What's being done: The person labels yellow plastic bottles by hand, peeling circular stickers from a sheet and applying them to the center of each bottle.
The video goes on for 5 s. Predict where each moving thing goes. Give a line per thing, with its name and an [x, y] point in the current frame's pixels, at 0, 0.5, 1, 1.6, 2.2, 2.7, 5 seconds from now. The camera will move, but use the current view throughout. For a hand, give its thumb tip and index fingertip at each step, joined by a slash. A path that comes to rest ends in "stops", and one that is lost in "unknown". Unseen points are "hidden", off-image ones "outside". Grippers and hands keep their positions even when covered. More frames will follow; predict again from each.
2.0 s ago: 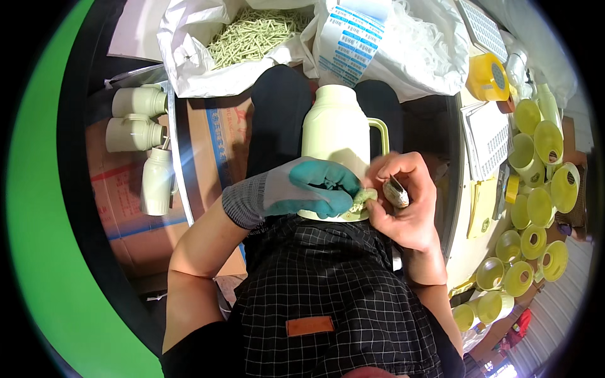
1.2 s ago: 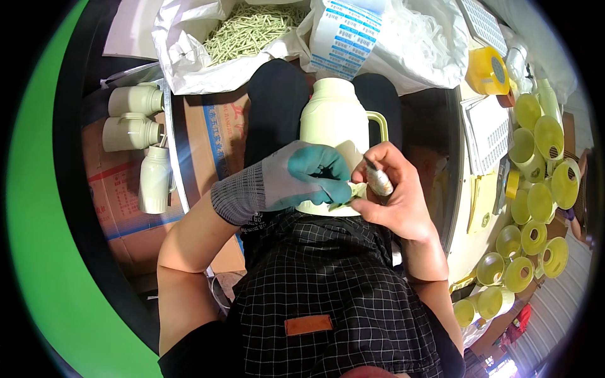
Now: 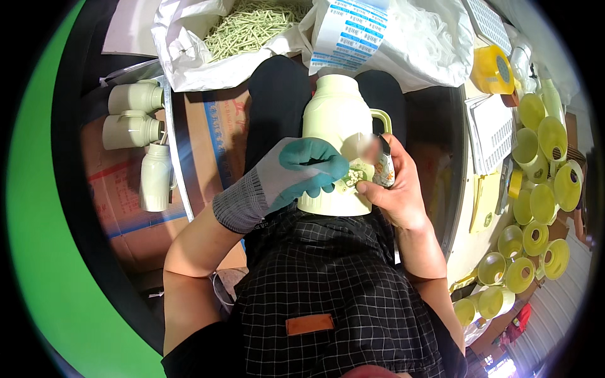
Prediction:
small knife with wrapped handle: [383, 165] [368, 164] [382, 166] [378, 168] [360, 179] [339, 183] hidden
round green flower sticker: [354, 177] [346, 177] [326, 155] [331, 152] [327, 154] [328, 152] hidden
left hand: [336, 166]/[338, 168] [319, 170]/[322, 155] [312, 150]/[308, 143] [327, 144]/[317, 146] [295, 132]/[288, 124] [326, 121]/[319, 96] [154, 125]/[152, 124]
right hand: [354, 187]/[368, 155] [335, 191]/[346, 152] [347, 170]/[372, 150] [362, 164]/[374, 147] [335, 183]/[352, 161] [344, 200]/[344, 173] [489, 172]/[504, 160]

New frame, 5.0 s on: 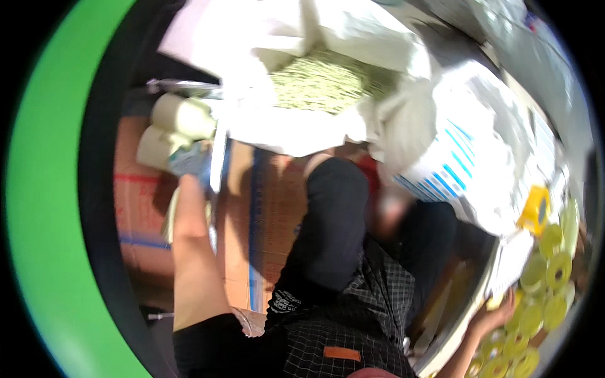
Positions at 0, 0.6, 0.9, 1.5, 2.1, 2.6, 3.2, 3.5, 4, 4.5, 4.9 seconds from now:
pale yellow plastic bottle with handle: [164, 149] [317, 351] outside outside outside hidden hidden outside [470, 373] [455, 376] [461, 363]
pale plastic sprue stick: hidden hidden [339, 298] [360, 285] [340, 249] hidden hidden hidden hidden hidden hidden
left hand: [199, 147]/[196, 144] [270, 268]/[250, 256] [356, 285]/[376, 256] [376, 302]/[387, 290] [360, 279]/[352, 263] [385, 251]/[359, 232] [399, 293]/[408, 275] [387, 285]/[406, 274] [389, 276]/[395, 252] [378, 247]/[392, 235] [377, 245]/[390, 238]
right hand: [495, 296]/[511, 290] [342, 284]/[360, 228] [383, 288]/[353, 282] [360, 291]/[402, 263] [344, 275]/[375, 243] [413, 232]/[451, 207] [468, 221]/[470, 219] [405, 293]/[418, 294] [371, 281]/[389, 265] [367, 278]/[389, 264] [360, 281]/[384, 266]

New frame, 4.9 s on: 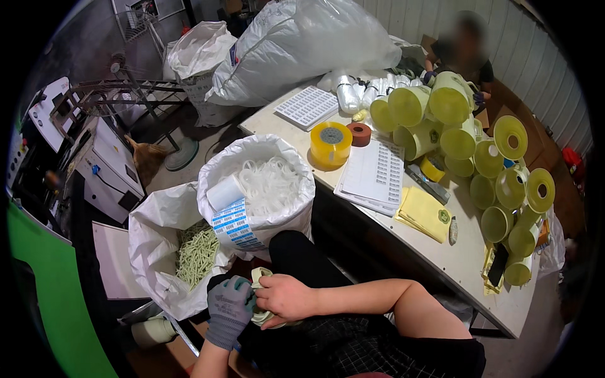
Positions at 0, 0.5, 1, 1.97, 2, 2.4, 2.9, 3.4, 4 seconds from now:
pale yellow plastic bottle with handle: [265, 298] [308, 305] [302, 323] [305, 318] [305, 318] [284, 307] [279, 310] [276, 309] [285, 301]
roll of blue and white labels: [232, 217] [232, 217] [240, 230] [240, 218] [238, 220] [235, 230] stops
small blue and white label: hidden hidden hidden hidden hidden [200, 302] [233, 320] [221, 302] hidden
left hand: [252, 301]/[248, 291] [314, 328]/[294, 305] [249, 266]/[243, 260] [228, 271]/[221, 266] [231, 268]/[224, 263] [206, 309]/[199, 306] [227, 327]/[228, 325] [241, 329]/[215, 321] [288, 295]/[248, 276]
right hand: [267, 324]/[268, 305] [345, 310]/[343, 291] [350, 330]/[321, 295] [347, 330]/[320, 290] [350, 328]/[324, 287] [330, 328]/[317, 280] [324, 335]/[305, 297] [321, 323]/[300, 269] [264, 261]/[268, 248]

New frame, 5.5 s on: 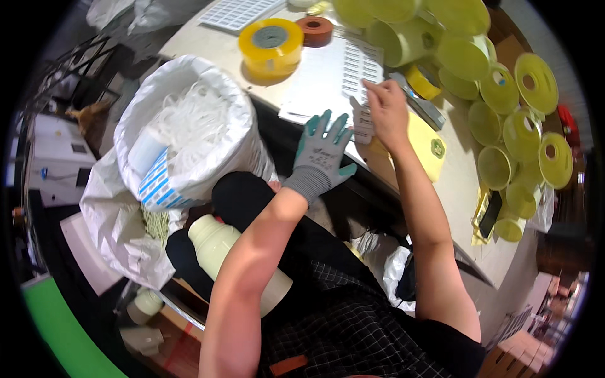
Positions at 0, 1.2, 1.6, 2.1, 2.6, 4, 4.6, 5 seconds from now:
pale yellow plastic bottle with handle: [232, 260] [237, 270] [241, 269] [229, 291] [234, 278] [234, 278] [222, 287] [227, 274]
small knife with wrapped handle: hidden hidden [239, 260] [242, 319] [449, 181] [275, 270] [226, 311] [242, 315]
round green flower sticker: [438, 148] [438, 148] [438, 148] [438, 148] [438, 148] [203, 263] [222, 286] [218, 290]
small brand logo sticker: [367, 83] [236, 268] [239, 264] hidden hidden hidden hidden hidden
left hand: [351, 166]/[347, 128] [269, 296]/[252, 292] [266, 290]/[246, 282] [182, 257]/[180, 242] [320, 210]/[326, 177] [200, 255]/[201, 253] [227, 283]/[225, 284] [201, 287]/[198, 295]
right hand: [365, 94]/[361, 84] [258, 269]/[233, 268] [267, 246]/[243, 245] [247, 323]/[238, 316] [439, 173]/[441, 168] [298, 244]/[279, 235] [252, 288]/[237, 274] [260, 299]/[236, 297]

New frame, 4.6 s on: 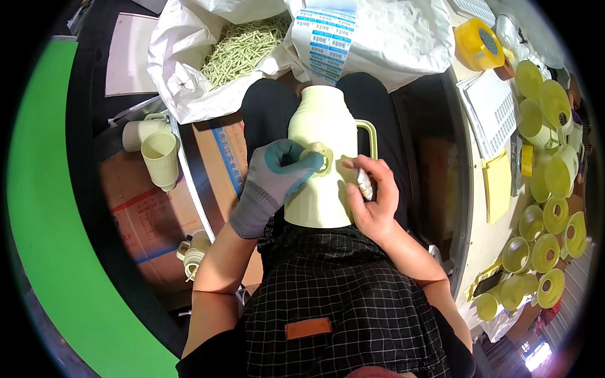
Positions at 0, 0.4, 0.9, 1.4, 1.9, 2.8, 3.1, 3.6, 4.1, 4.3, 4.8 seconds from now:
pale yellow plastic bottle with handle: [321, 159] [327, 151] [582, 169] hidden hidden hidden hidden hidden hidden hidden hidden
pale yellow plastic bottle with handle: [196, 255] [196, 255] [196, 255] [196, 255] [196, 255] [196, 255] [196, 255] [182, 243] [313, 169] [303, 172] [309, 165]
small knife with wrapped handle: [364, 183] [345, 205] hidden [492, 196] [480, 201] hidden hidden [504, 179] stops
round green flower sticker: [318, 159] [331, 157] hidden hidden hidden hidden hidden hidden hidden hidden hidden
yellow sticker backing sheet: [497, 186] [497, 186] [497, 186] [499, 184] [486, 177] hidden hidden hidden hidden hidden hidden
pale plastic sprue stick: hidden hidden hidden hidden hidden [188, 274] [188, 274] [208, 257] [284, 193] [269, 198] [302, 220]
left hand: [317, 161]/[306, 160] [261, 145]/[244, 153] [278, 137]/[263, 136] [279, 140]/[263, 138] [279, 144]/[264, 138] [288, 154]/[270, 134] [213, 226]/[180, 238] [188, 245]/[165, 252] [329, 194]/[293, 147] [323, 199]/[272, 162] [316, 199]/[314, 183]
right hand: [346, 183]/[356, 158] [330, 200]/[316, 180] unknown

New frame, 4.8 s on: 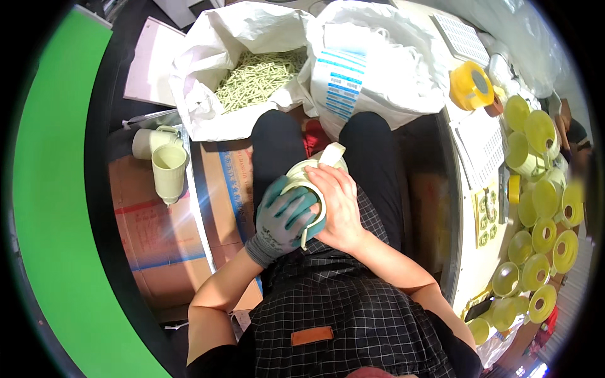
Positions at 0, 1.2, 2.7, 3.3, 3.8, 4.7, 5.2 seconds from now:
pale yellow plastic bottle with handle: [314, 189] [337, 184] [328, 177] [337, 184] [350, 210] [337, 210] [341, 204]
roll of blue and white labels: [340, 76] [340, 76] [340, 76] [340, 76] [340, 76] [344, 84] [336, 88]
translucent white sealing ring: hidden [397, 60] [328, 179] [335, 188] hidden hidden hidden
left hand: [317, 221]/[317, 205] [352, 209]/[334, 161] [318, 173]/[317, 161] [332, 176]/[328, 159] [330, 107]/[314, 101] [310, 133]/[309, 116] [292, 141]/[289, 131]
right hand: [306, 206]/[311, 172] [392, 60]/[396, 61] [334, 213]/[343, 195] [331, 217]/[347, 199] [385, 252]/[399, 201] [373, 248]/[380, 203] [377, 251]/[388, 196]

